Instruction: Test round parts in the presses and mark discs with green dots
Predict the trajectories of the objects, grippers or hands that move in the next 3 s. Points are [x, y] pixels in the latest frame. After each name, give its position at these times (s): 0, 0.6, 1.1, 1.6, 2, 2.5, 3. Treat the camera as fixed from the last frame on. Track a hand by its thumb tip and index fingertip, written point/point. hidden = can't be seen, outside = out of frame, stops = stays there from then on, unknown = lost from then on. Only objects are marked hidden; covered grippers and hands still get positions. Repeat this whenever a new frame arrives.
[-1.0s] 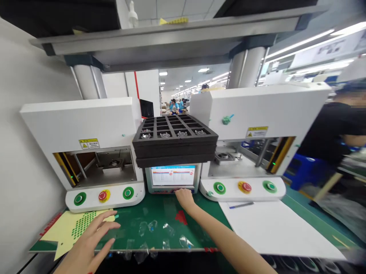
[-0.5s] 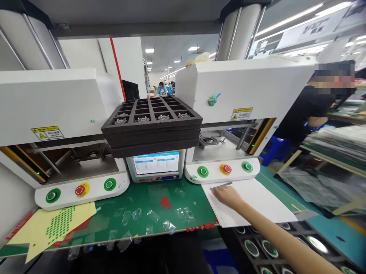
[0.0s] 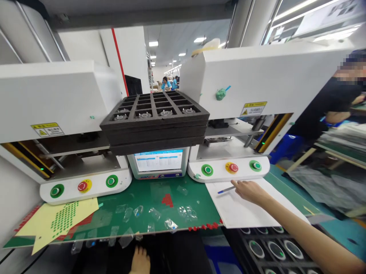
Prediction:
blue ballpoint pen: [229, 189] [240, 188] [239, 183] [240, 182] [241, 183] [232, 199] hidden
left hand: [149, 261]/[148, 251] [132, 245]/[124, 245] [133, 248]/[124, 246] [133, 247]/[125, 248] [134, 246]/[126, 245] outside [129, 272]/[137, 262]
right hand: [230, 186]/[234, 185] [220, 179]/[220, 181] [221, 177]/[221, 180] [221, 176]/[221, 180] [222, 176]/[222, 180] [226, 192]/[230, 198] outside

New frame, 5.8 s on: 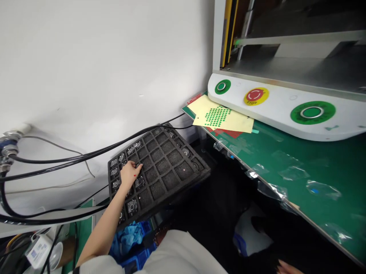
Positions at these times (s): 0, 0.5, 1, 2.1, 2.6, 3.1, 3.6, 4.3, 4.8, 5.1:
round black part with silver rim: [137, 167] [137, 167] [137, 167] [137, 167] [137, 171] [150, 172] hidden hidden hidden hidden
left hand: [139, 165]/[135, 164] [143, 158]/[141, 166] [212, 151]/[210, 148] [240, 216]/[251, 204] [141, 172]/[140, 167] [158, 176]/[154, 164] unknown

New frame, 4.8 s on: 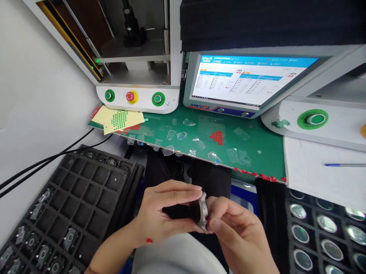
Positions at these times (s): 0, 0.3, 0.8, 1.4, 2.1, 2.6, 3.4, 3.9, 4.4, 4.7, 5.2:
round black part with silver rim: [200, 212] [199, 209] [198, 209] [193, 196] [202, 204] [198, 197] [205, 215] [206, 230] [204, 227] [202, 211] [236, 140]
left hand: [208, 235]/[208, 193] [206, 232]/[208, 193] [201, 232]/[206, 193] [188, 186]/[192, 199] [203, 210]/[214, 210] [205, 199]/[209, 204] [209, 189]/[213, 211] [203, 200]/[212, 215] [203, 200]/[212, 214] [205, 185]/[212, 208] [193, 161]/[194, 165]
right hand: [209, 219]/[211, 230] [207, 218]/[209, 229] [204, 219]/[211, 217] [222, 200]/[218, 198] [212, 201]/[198, 189] [208, 191]/[195, 183] [205, 229]/[233, 230] [211, 251]/[245, 248] [207, 247]/[236, 248] [203, 226]/[232, 231] [238, 141]/[238, 137]

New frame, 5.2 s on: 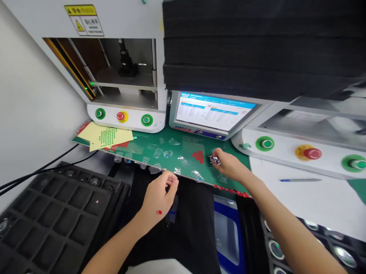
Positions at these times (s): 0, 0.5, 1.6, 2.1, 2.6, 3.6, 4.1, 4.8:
round black part with silver rim: outside outside outside hidden hidden [180, 236] [180, 223] [180, 221]
left hand: [177, 180]/[179, 185] [153, 170]/[160, 166] [54, 229]/[59, 224] unknown
right hand: [216, 161]/[216, 157] [173, 219]/[168, 219] unknown

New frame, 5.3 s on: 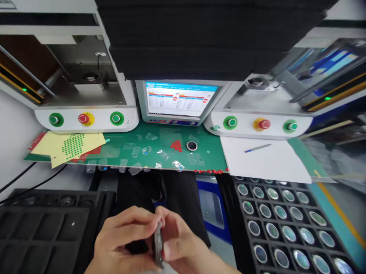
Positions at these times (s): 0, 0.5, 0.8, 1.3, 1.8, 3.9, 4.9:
round black part with silver rim: [158, 244] [161, 208] [168, 209] [167, 217] [174, 217] outside [235, 187]
left hand: [161, 262]/[158, 221] [153, 206]/[162, 191] [170, 201]/[172, 210] [177, 211]/[183, 216] [174, 217]/[185, 206] outside [197, 148]/[193, 142]
right hand: [163, 256]/[164, 227] [180, 199]/[173, 202] [183, 202]/[177, 205] [176, 212]/[166, 201] [180, 210]/[170, 210] unknown

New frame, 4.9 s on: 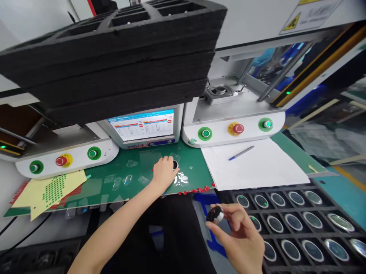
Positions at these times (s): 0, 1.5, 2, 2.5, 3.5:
round black part with silver rim: [174, 164] [153, 163] stops
round black part with silver rim: [216, 215] [191, 163] stops
round black part with silver rim: hidden hidden hidden [91, 161] [93, 205]
round black part with silver rim: [218, 91] hidden hidden [222, 114] [209, 191]

